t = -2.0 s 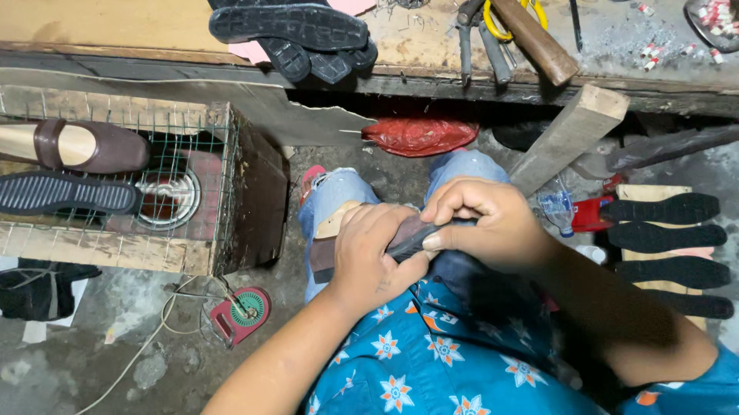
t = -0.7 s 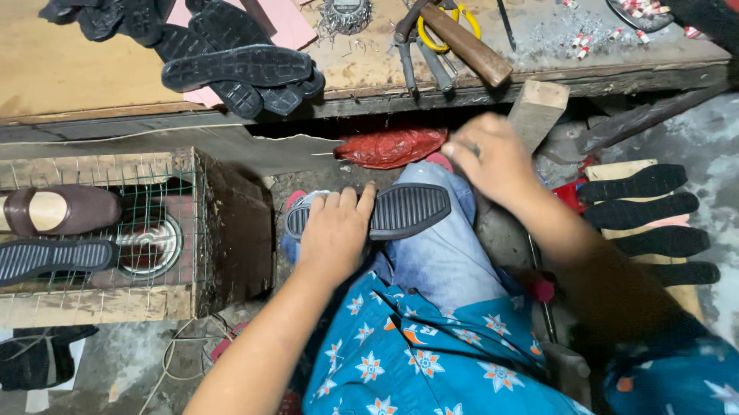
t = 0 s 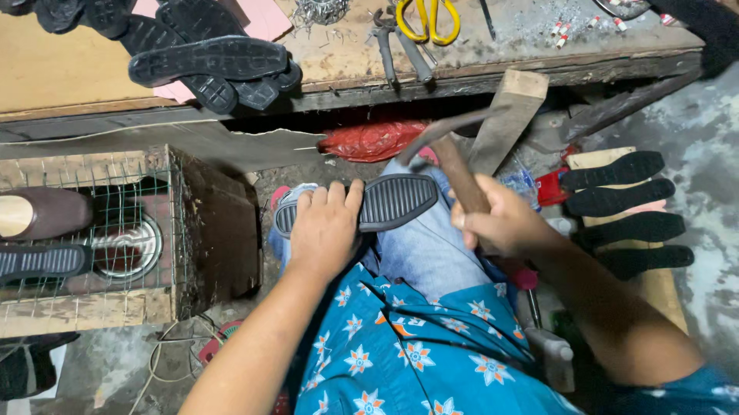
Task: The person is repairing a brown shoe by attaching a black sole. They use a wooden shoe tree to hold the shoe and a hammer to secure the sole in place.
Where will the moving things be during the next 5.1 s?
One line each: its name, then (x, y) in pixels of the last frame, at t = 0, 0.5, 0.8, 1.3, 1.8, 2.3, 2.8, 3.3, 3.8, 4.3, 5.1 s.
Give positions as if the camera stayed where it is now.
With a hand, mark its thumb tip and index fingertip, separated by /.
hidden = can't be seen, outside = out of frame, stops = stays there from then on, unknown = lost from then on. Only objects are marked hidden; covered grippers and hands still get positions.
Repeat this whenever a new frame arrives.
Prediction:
brown shoe with black sole on a wooden last: (359, 209) (368, 211) (366, 214) (364, 218) (354, 224) (354, 218) (348, 218) (347, 234) (343, 229) (337, 223) (322, 254)
hammer with wooden handle: (458, 175) (491, 188) (484, 213) (572, 226) (435, 223) (433, 246) (418, 215) (429, 200) (406, 199) (356, 194) (379, 226)
left hand: (348, 223)/(356, 181) (355, 219)/(363, 182) (357, 218)/(364, 185) (356, 218)/(360, 189) (314, 224)/(301, 209) (311, 219)/(301, 209) (305, 220)/(283, 210) (293, 194)/(297, 204) (293, 170)/(307, 195) (302, 156)/(310, 187) (273, 197)/(281, 220)
right hand: (465, 224)/(461, 204) (496, 228)/(498, 218) (488, 248)/(495, 244) (475, 244)/(484, 222) (445, 265)/(442, 240) (414, 259)/(427, 261) (390, 253)/(405, 239) (419, 233)/(416, 216) (387, 221)/(395, 229) (347, 225)/(373, 210) (351, 248)/(356, 240)

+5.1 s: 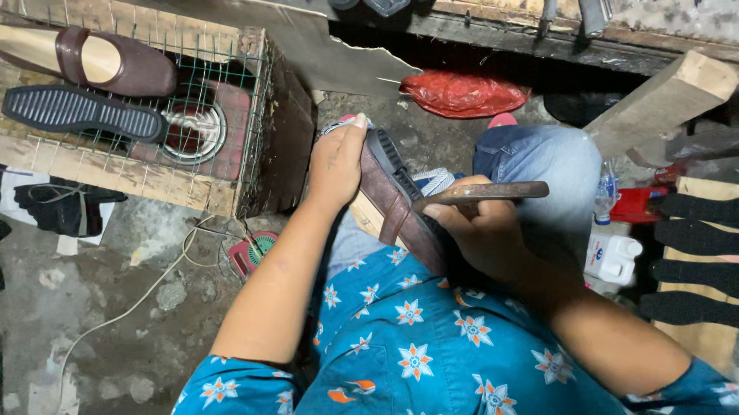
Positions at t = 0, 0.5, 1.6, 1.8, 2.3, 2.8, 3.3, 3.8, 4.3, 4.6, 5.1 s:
brown shoe with black sole on a wooden last: (393, 205) (405, 183) (407, 196) (406, 193) (413, 183) (406, 177) (401, 174) (394, 182) (377, 204) (374, 208) (344, 132)
hammer with wooden handle: (477, 196) (468, 147) (474, 156) (476, 143) (477, 102) (464, 143) (459, 122) (505, 157) (429, 235) (418, 260) (424, 195)
left hand: (359, 120)/(357, 151) (377, 98)/(372, 132) (382, 117)/(381, 156) (388, 111)/(385, 149) (395, 103)/(389, 141) (387, 102)/(380, 136) (385, 98)/(380, 132) (396, 213)/(374, 155) (377, 255)/(344, 195) (320, 204)/(345, 205) (332, 152)/(314, 142)
right hand: (434, 211)/(441, 203) (424, 162)/(431, 158) (431, 181)/(439, 175) (437, 175)/(446, 171) (439, 140)/(444, 137) (428, 148)/(437, 138) (418, 140)/(442, 136) (444, 179)/(471, 175) (386, 244)/(414, 239) (376, 274)/(381, 265) (384, 209)/(385, 205)

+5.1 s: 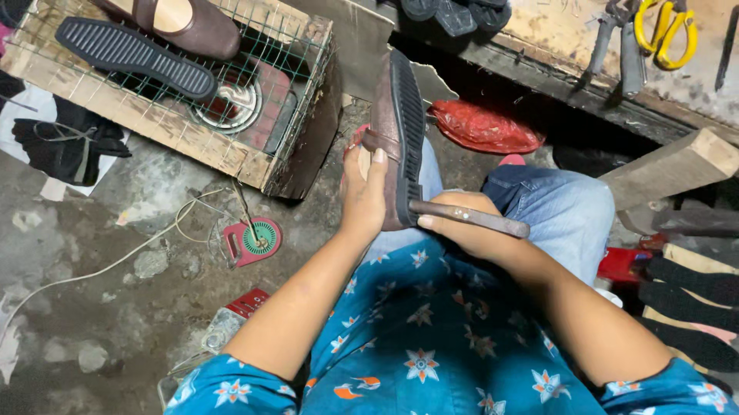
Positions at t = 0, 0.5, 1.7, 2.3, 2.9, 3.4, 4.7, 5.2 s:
brown shoe with black sole on a wooden last: (396, 141) (402, 100) (417, 126) (415, 133) (417, 132) (387, 161) (394, 178) (406, 207)
hammer with wooden handle: (465, 217) (465, 199) (466, 209) (466, 197) (463, 200) (460, 215) (479, 189) (479, 203)
left hand: (383, 157)/(361, 144) (384, 131)/(363, 102) (407, 156)/(371, 118) (400, 111)/(399, 122) (420, 124)/(385, 110) (384, 115)/(391, 98) (384, 123)/(396, 109) (399, 157)/(417, 154)
right hand: (424, 222)/(423, 219) (419, 214)/(421, 216) (428, 211)/(428, 207) (428, 192)/(433, 197) (430, 211)/(440, 186) (439, 219)/(442, 197) (443, 204)/(452, 198) (446, 217)/(449, 217)

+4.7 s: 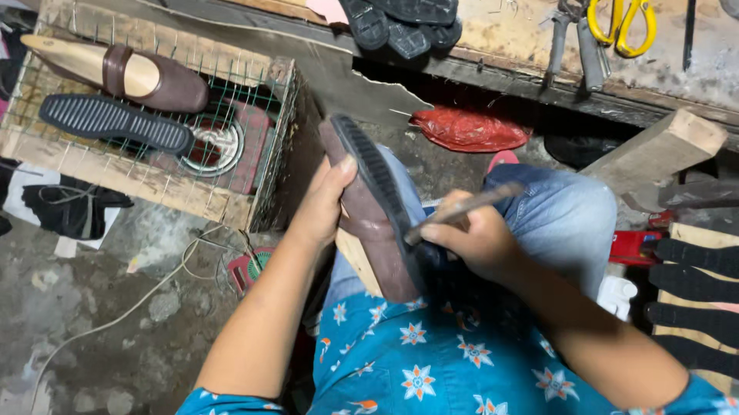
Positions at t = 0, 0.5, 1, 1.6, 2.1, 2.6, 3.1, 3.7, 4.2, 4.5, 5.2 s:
brown shoe with black sole on a wooden last: (372, 213) (391, 239) (393, 237) (401, 239) (400, 229) (405, 227) (400, 213) (397, 233) (393, 236) (381, 243) (382, 248)
hammer with wooden handle: (462, 212) (465, 227) (478, 220) (480, 207) (474, 199) (479, 187) (463, 147) (485, 188) (485, 173) (448, 197) (442, 214)
left hand: (351, 161)/(365, 141) (375, 189)/(397, 181) (371, 173)/(394, 163) (393, 174)/(398, 153) (387, 140)/(396, 147) (384, 131)/(404, 139) (382, 124)/(398, 141) (394, 145)/(379, 143) (374, 149)/(375, 162) (357, 157)/(365, 175) (373, 162)/(370, 165)
right hand: (426, 233)/(436, 225) (433, 245)/(437, 244) (434, 235)/(440, 233) (434, 219)/(443, 222) (440, 199)/(446, 205) (436, 195)/(451, 199) (421, 155)/(430, 156) (444, 201)/(453, 196) (426, 201)/(435, 200) (405, 214)/(414, 214) (411, 247)/(414, 240)

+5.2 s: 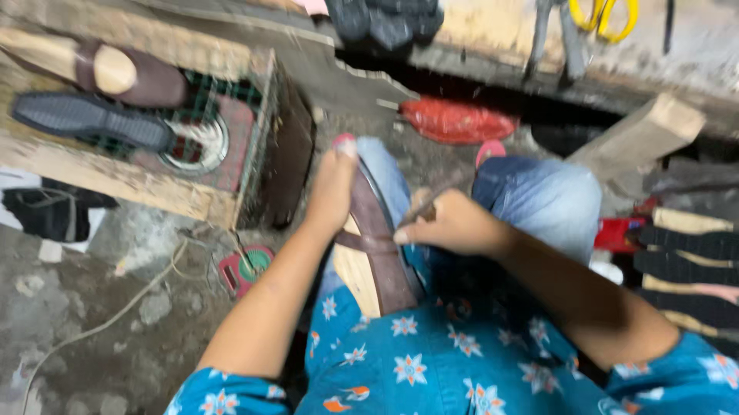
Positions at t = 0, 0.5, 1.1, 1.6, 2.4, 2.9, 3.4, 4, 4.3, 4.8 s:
brown shoe with black sole on a wooden last: (372, 242) (384, 123) (396, 139) (394, 193) (369, 215) (346, 220) (342, 179) (349, 173) (393, 174) (394, 170)
hammer with wooden handle: (432, 205) (515, 101) (506, 181) (486, 237) (459, 259) (443, 279) (442, 259) (433, 232) (460, 257) (454, 235)
left hand: (359, 153)/(357, 157) (422, 161)/(383, 49) (427, 180)/(397, 90) (416, 234)/(414, 144) (329, 237)/(348, 156) (344, 202)/(359, 196) (357, 182)/(330, 167) (340, 183)/(346, 157) (367, 195)/(391, 166) (374, 181)/(395, 161)
right hand: (401, 241)/(404, 233) (448, 135)/(472, 130) (440, 184)/(474, 180) (430, 236)/(460, 233) (403, 269)/(412, 258) (398, 294)/(387, 264) (393, 267)/(392, 248) (385, 241)/(381, 217) (417, 257)/(421, 230) (406, 237)/(410, 217)

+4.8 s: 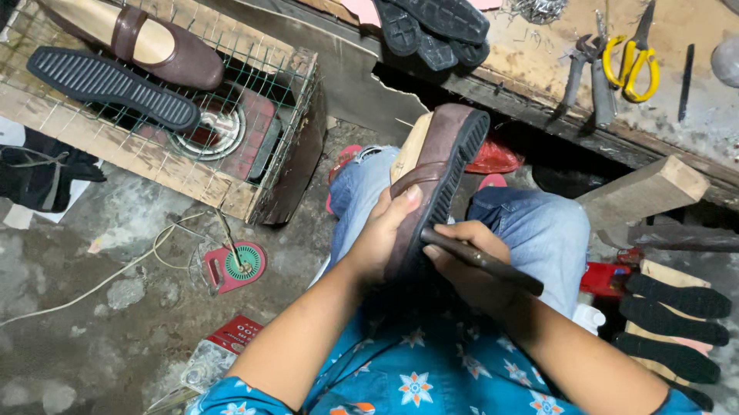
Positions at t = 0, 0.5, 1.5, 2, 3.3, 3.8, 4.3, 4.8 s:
brown shoe with black sole on a wooden last: (432, 188) (427, 185) (466, 222) (458, 213) (446, 201) (410, 240) (405, 243) (406, 232)
hammer with wooden handle: (478, 259) (478, 265) (597, 234) (564, 220) (500, 155) (494, 223) (481, 220) (479, 195)
left hand: (413, 195)/(432, 180) (423, 189)/(423, 175) (423, 156)/(419, 161) (428, 148)/(418, 151) (427, 139)/(414, 147) (423, 163)/(392, 176) (419, 169)/(390, 185) (425, 149)/(411, 177)
right hand: (430, 255)/(436, 236) (434, 260)/(439, 240) (575, 227)/(568, 221) (516, 239)/(521, 233) (464, 184)/(483, 180) (460, 232)/(461, 241) (441, 227)/(449, 224) (429, 219)/(449, 208)

